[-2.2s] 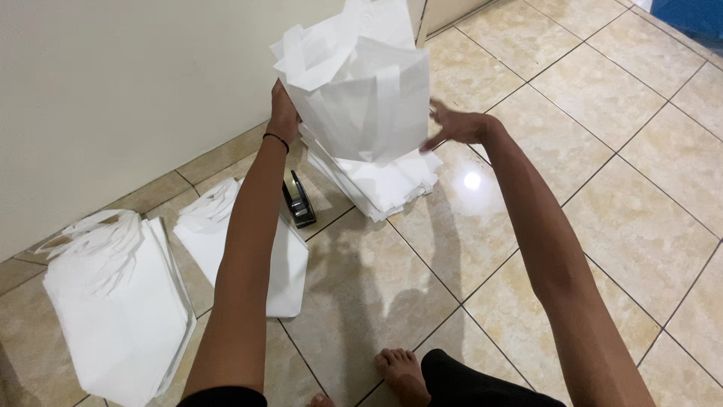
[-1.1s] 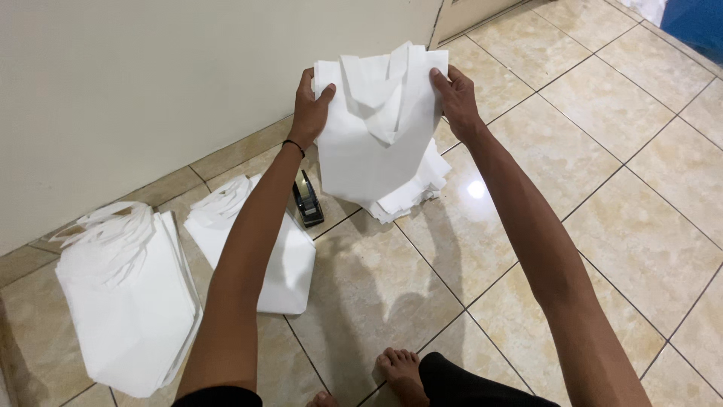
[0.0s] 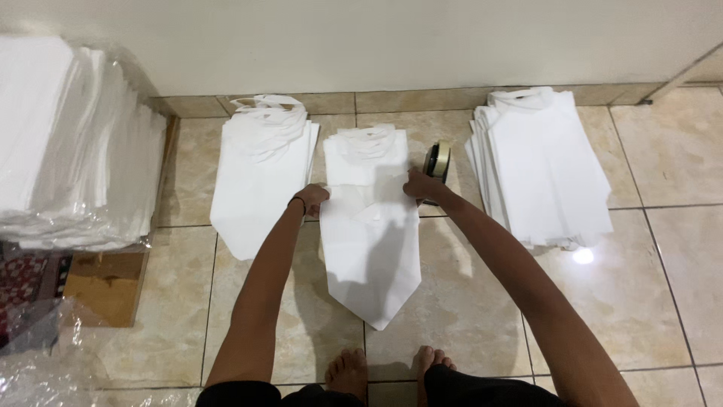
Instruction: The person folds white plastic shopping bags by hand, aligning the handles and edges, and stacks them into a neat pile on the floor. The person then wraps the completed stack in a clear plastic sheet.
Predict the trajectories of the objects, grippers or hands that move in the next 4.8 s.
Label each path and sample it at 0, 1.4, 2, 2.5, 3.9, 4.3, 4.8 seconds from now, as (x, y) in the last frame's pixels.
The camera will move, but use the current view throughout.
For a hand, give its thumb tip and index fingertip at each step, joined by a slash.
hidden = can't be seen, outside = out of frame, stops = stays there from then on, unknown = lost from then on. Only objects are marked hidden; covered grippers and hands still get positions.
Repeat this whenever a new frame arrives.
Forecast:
white tote bag: (371, 249) (372, 209) (371, 202) (373, 199) stops
left hand: (329, 199)/(322, 192) (328, 148)/(328, 147) (327, 141)/(322, 136) (346, 183)/(337, 166) (333, 239)/(331, 199) (333, 236)/(340, 207) (339, 218)/(342, 198)
right hand: (400, 190)/(411, 172) (401, 118)/(400, 115) (399, 141)/(401, 143) (386, 182)/(397, 162) (411, 242)/(412, 198) (413, 234)/(411, 206) (421, 233)/(421, 204)

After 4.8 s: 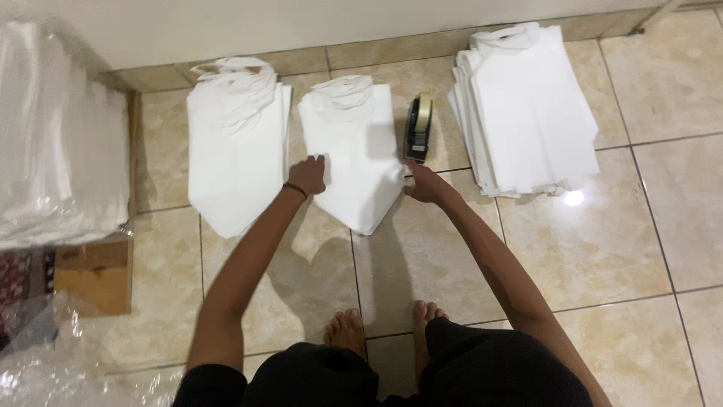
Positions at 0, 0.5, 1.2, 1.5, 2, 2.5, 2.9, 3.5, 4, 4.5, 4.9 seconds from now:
white tote bag: (352, 156) (345, 143) stops
white tote bag: (533, 113) (533, 113) (521, 100) (520, 100) (521, 100) (529, 97) (548, 102) (550, 92) (517, 85) (388, 123) (350, 179)
left hand: (319, 183)/(320, 161) (461, 127)/(458, 110) (503, 135)/(478, 101) (497, 125)/(472, 109) (486, 109)/(481, 126) (499, 122)/(491, 123) (502, 128)/(487, 118) (492, 130)/(512, 104) (452, 74)/(463, 74) (344, 67)/(345, 63) (306, 147)/(305, 139)
right hand: (403, 191)/(401, 160) (489, 137)/(492, 120) (564, 150)/(588, 149) (575, 148)/(587, 146) (566, 141)/(583, 145) (594, 129)/(595, 126) (630, 114)/(629, 109) (627, 97)/(617, 84) (587, 75)/(591, 60) (450, 90)/(455, 78) (381, 138)/(391, 123)

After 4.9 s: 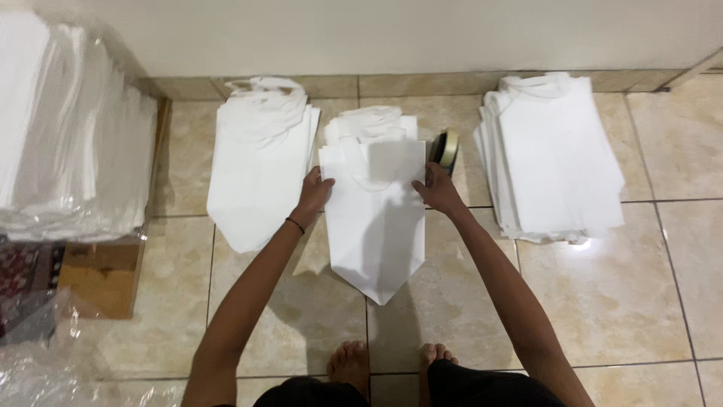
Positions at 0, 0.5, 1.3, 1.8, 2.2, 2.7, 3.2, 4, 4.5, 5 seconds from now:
white tote bag: (375, 217) (379, 232) (369, 211) (371, 185) (372, 185) (373, 188) (374, 190) (372, 193) (378, 180) (378, 180)
left hand: (335, 180)/(334, 171) (338, 195)/(326, 180) (327, 171)/(332, 158) (334, 146)/(323, 125) (330, 236)/(331, 193) (333, 237)/(341, 203) (335, 238)/(337, 214) (336, 241)/(332, 205) (360, 204)/(366, 185) (497, 185)/(505, 177)
right hand: (414, 181)/(424, 165) (403, 141)/(407, 132) (396, 108)/(391, 105) (398, 137)/(396, 135) (423, 242)/(406, 196) (416, 238)/(405, 198) (420, 237)/(405, 202) (419, 246)/(427, 206) (464, 235)/(465, 218) (568, 203)/(580, 190)

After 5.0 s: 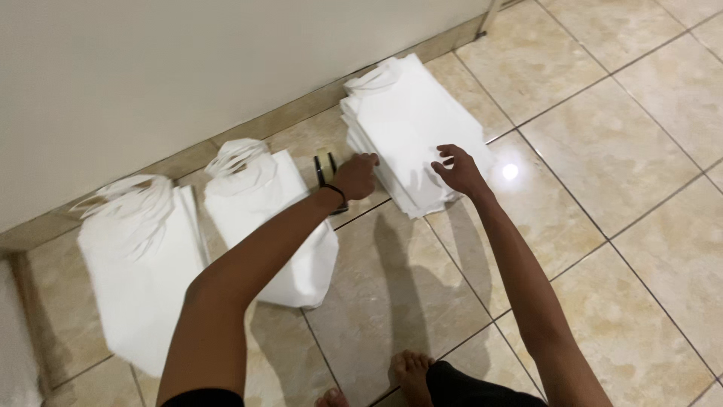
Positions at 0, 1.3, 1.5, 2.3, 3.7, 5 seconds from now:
white tote bag: (418, 130) (429, 123) (436, 129) (425, 123) (302, 260) (298, 273)
left hand: (372, 177)/(377, 166) (435, 155)/(438, 163) (433, 140)/(436, 147) (366, 84)/(380, 96) (222, 246)/(218, 232) (220, 245)/(219, 231)
right hand: (433, 164)/(438, 148) (495, 155)/(502, 138) (492, 156)/(510, 132) (456, 122)/(500, 80) (292, 228)/(295, 197) (243, 173)/(246, 175)

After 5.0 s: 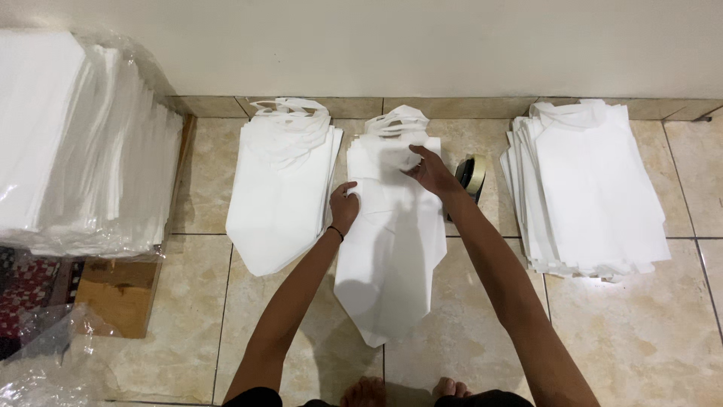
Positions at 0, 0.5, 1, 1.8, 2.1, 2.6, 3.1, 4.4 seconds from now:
white tote bag: (390, 254) (396, 215) (390, 213) (396, 216) (396, 216) (396, 216) (394, 217) (397, 181)
left hand: (350, 196)/(354, 183) (355, 162)/(355, 148) (353, 165)/(345, 159) (350, 261)/(367, 216) (355, 258)/(368, 214) (353, 255)/(367, 211) (351, 249)/(361, 208) (538, 246)/(563, 227)
right hand: (409, 146)/(406, 147) (417, 150)/(408, 151) (410, 212)/(419, 190) (437, 275)/(431, 219) (443, 267)/(433, 216) (439, 267)/(432, 222) (440, 268)/(440, 222) (580, 248)/(601, 224)

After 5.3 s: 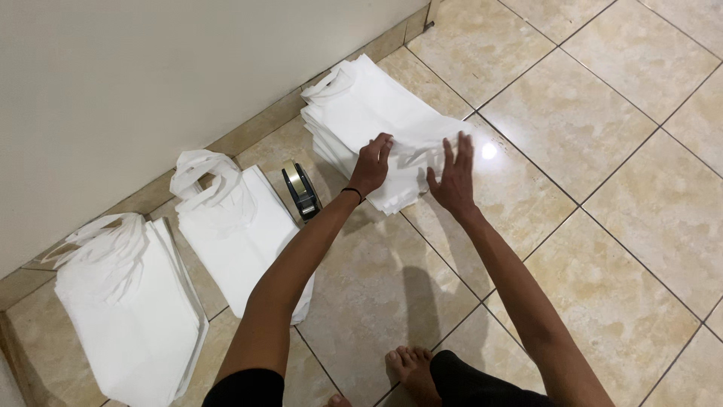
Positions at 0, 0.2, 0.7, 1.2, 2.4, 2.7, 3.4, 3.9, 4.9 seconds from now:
white tote bag: (390, 127) (410, 136) (404, 120) (371, 121) (287, 302) (292, 301) (284, 296) (272, 257) (258, 254)
left hand: (389, 139)/(396, 143) (372, 126)/(382, 128) (342, 106)/(351, 103) (282, 99)/(303, 97) (221, 279)/(211, 273) (219, 276)/(212, 272) (208, 272)/(201, 269) (205, 233)/(206, 228) (222, 271)/(197, 273)
right hand: (429, 167)/(444, 138) (432, 155)/(466, 126) (431, 153)/(464, 124) (405, 158)/(453, 119) (266, 240)/(274, 216) (254, 213)/(265, 198) (216, 196)/(228, 198) (230, 189)/(236, 189) (273, 253)/(289, 221)

